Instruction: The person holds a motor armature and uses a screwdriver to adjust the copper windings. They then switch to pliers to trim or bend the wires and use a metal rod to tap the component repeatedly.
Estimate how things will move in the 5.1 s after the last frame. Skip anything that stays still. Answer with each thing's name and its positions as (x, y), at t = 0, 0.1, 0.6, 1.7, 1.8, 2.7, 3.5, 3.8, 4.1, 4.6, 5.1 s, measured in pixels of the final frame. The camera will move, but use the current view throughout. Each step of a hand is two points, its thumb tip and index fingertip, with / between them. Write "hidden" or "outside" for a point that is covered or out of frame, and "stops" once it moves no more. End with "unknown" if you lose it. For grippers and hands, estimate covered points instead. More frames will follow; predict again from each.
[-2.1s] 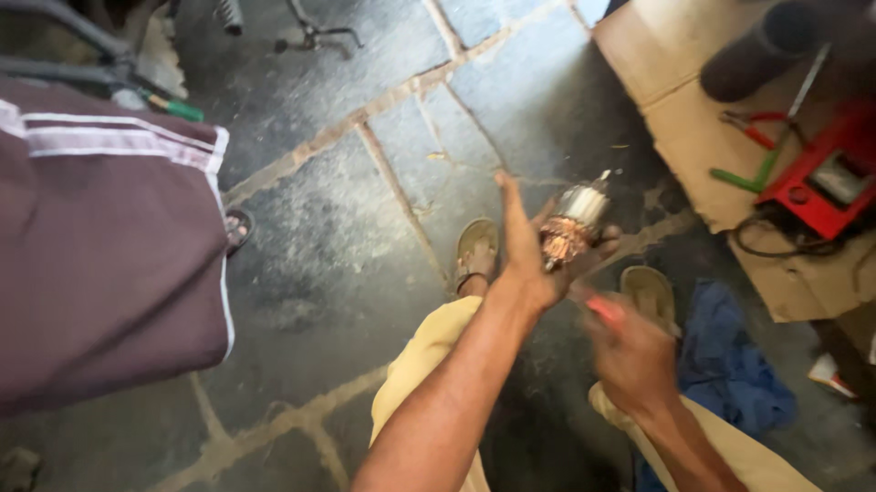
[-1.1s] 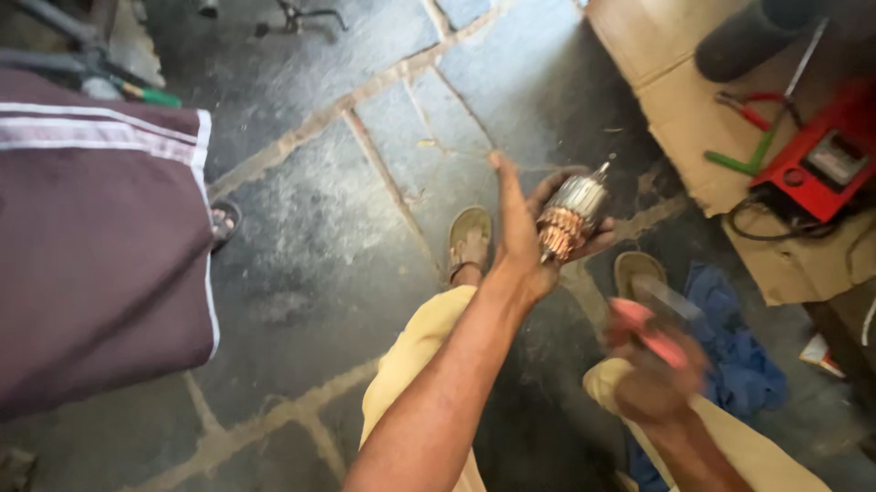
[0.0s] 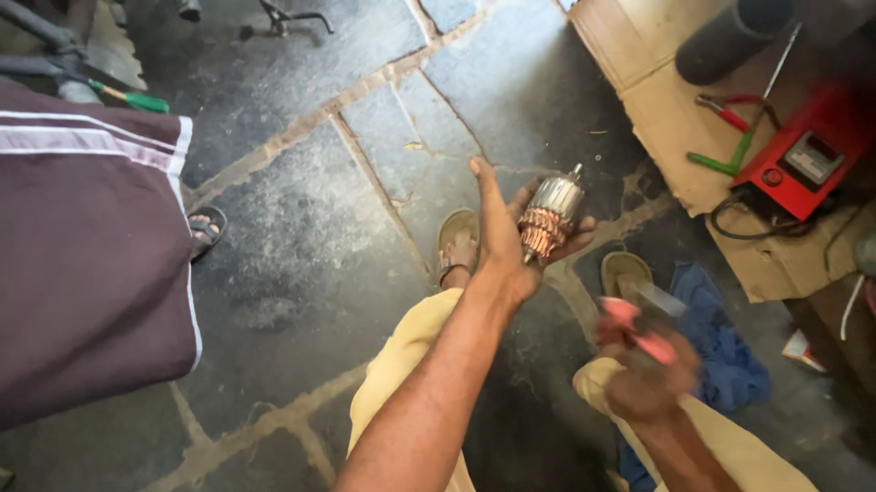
copper-wound motor armature: (550, 216) (545, 221) (503, 220) (522, 230) (524, 230) (528, 218) (512, 202) (501, 190) (501, 188) (487, 184) (486, 179)
red-handled pliers: (639, 325) (561, 281) (827, 301) outside outside outside hidden hidden hidden hidden hidden
metal T-handle wrench: hidden hidden outside outside outside outside (574, 359) (576, 370) (643, 254) (565, 262) (728, 301)
left hand: (472, 167)/(549, 176) (470, 171)/(550, 183) (459, 175)/(512, 201) (486, 180)/(529, 211) (486, 181)/(530, 212) (483, 171)/(538, 196) (456, 151)/(521, 169) (444, 148)/(500, 158) (436, 148)/(497, 157) (412, 151)/(486, 149) (399, 161)/(479, 147)
right hand: (608, 312)/(600, 294) (565, 308)/(568, 299) outside/(843, 294) outside outside outside (573, 314)/(575, 325) (574, 312)/(570, 317) (616, 311)/(585, 304) (597, 344)/(599, 319) (638, 351)/(647, 312)

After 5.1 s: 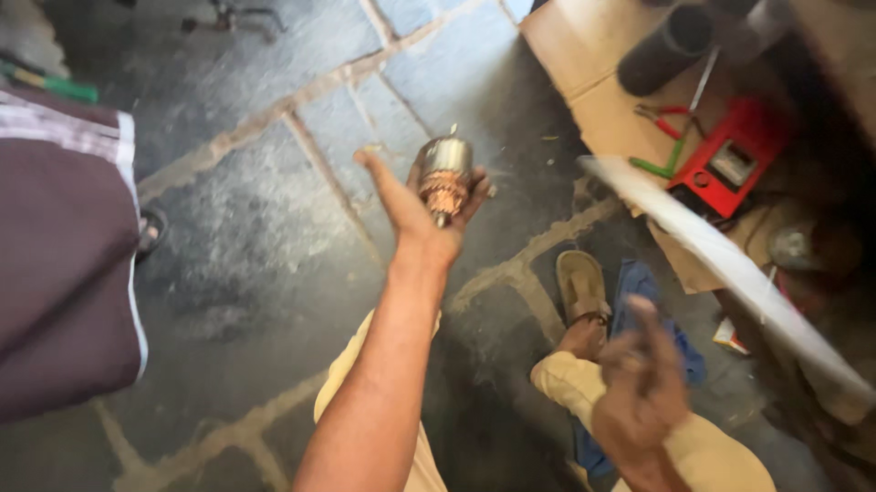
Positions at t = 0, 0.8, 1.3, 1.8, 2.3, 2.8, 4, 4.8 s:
metal T-handle wrench: (677, 287) (654, 285) (517, 270) (718, 316) (528, 267) (633, 320) hidden (609, 282)
left hand: (357, 157)/(438, 145) (364, 158)/(458, 154) (369, 156)/(464, 151) (365, 153)/(463, 145) (362, 154)/(458, 145) (357, 158)/(452, 144) (408, 141)/(442, 134) (346, 147)/(427, 120)
right hand: (598, 340)/(605, 302) (567, 331)/(557, 323) (557, 341)/(554, 303) (624, 341)/(616, 304) (579, 346)/(578, 319) (614, 350)/(606, 319) unknown

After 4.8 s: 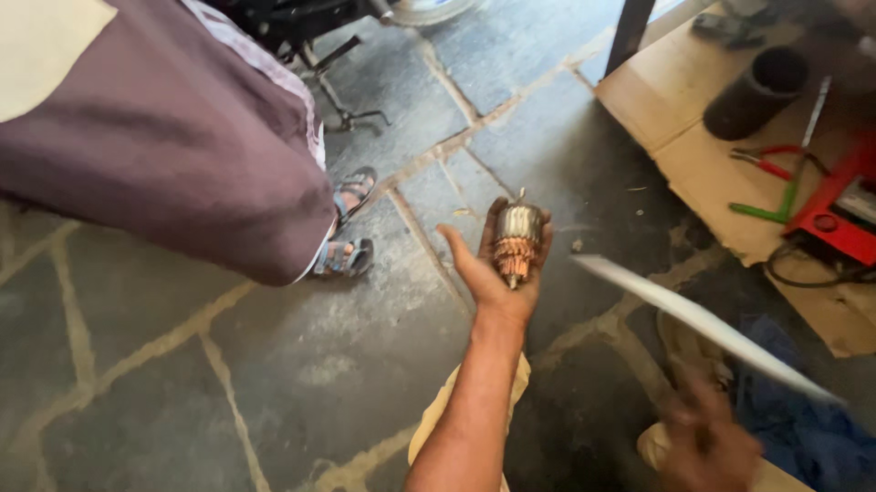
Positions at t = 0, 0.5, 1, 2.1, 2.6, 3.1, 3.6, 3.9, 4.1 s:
metal T-handle wrench: (691, 342) (588, 324) (718, 326) (724, 352) (578, 309) (682, 293) (580, 308) (706, 290) (557, 315)
left hand: (436, 229)/(501, 202) (447, 231)/(523, 215) (478, 224)/(520, 212) (474, 219)/(521, 206) (476, 220)/(508, 208) (475, 221)/(517, 203) (475, 222)/(522, 200) (475, 222)/(520, 198) (474, 220)/(527, 203)
right hand: (659, 391)/(654, 354) (645, 393)/(647, 357) (677, 393)/(676, 357) (661, 390)/(664, 355) (644, 390)/(645, 358) (656, 387)/(646, 358) (638, 392)/(636, 363) (660, 389)/(657, 357) (606, 388)/(606, 354)

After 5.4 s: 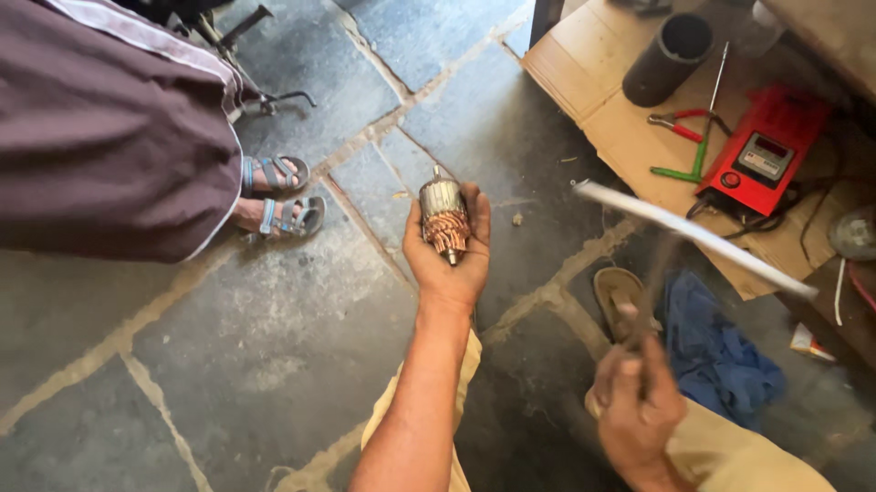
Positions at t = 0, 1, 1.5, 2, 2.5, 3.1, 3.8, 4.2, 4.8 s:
metal T-handle wrench: (662, 267) (653, 251) (521, 278) (546, 272) (650, 240) (557, 266) (541, 277) (613, 285) (542, 295)
right hand: (600, 353)/(599, 315) (601, 351)/(590, 323) (569, 361)/(561, 341) (577, 361)/(575, 320) (563, 365)/(565, 332) (586, 359)/(581, 323) (577, 361)/(574, 320) (591, 362)/(589, 321) (586, 358)/(584, 322)

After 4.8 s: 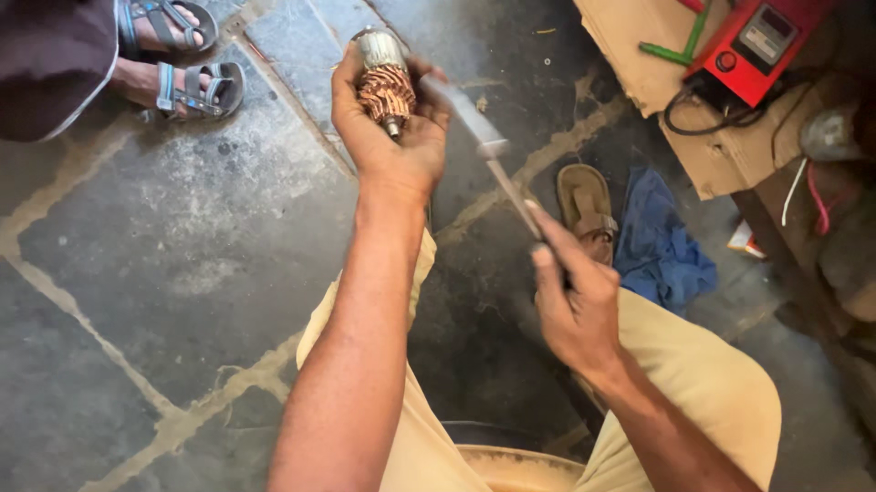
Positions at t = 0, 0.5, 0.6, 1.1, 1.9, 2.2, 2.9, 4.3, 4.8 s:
copper-wound motor armature: (385, 81) (387, 79) (388, 78) (388, 77) (387, 79) (387, 87) (402, 85) (396, 85) (409, 103)
metal T-handle wrench: (504, 180) (585, 152) (629, 146) (466, 182) (546, 182) (497, 174) (501, 162) (476, 191) (488, 163)
left hand: (348, 48)/(392, 46) (353, 54)/(392, 43) (352, 52)/(390, 44) (353, 57)/(393, 48) (346, 54)/(394, 39) (348, 61)/(392, 50) (359, 56)/(394, 48) (351, 55)/(389, 47) (368, 75)/(402, 73)
right hand: (546, 252)/(547, 213) (566, 252)/(564, 208) (566, 251)/(562, 208) (536, 262)/(537, 223) (552, 257)/(556, 217) (539, 248)/(539, 214) (547, 253)/(540, 217) (548, 260)/(556, 208) (533, 248)/(533, 221)

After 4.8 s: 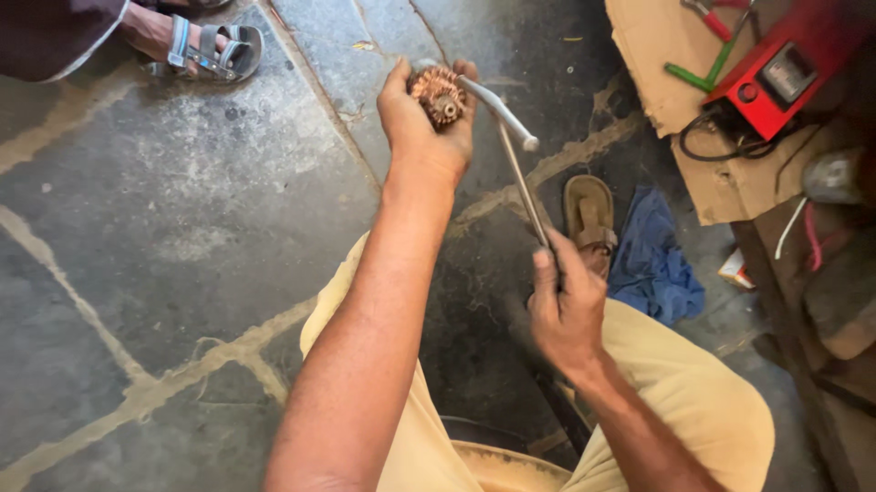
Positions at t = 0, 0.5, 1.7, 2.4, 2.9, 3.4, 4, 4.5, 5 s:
copper-wound motor armature: (437, 94) (448, 91) (453, 89) (453, 90) (456, 87) stops
metal T-handle wrench: (515, 164) (619, 173) (591, 193) (516, 166) (572, 164) (719, 218) (514, 166) (580, 153) (729, 205)
left hand: (400, 61)/(433, 63) (410, 67)/(441, 65) (417, 62)/(445, 64) (418, 61)/(451, 63) stops
right hand: (550, 253)/(552, 227) (576, 259)/(568, 250) (557, 273)/(545, 268) (532, 260)/(528, 266) (555, 264)/(540, 269) (591, 280)/(571, 270) (530, 264)/(532, 265) (568, 259)/(556, 266) (599, 285)/(570, 275)

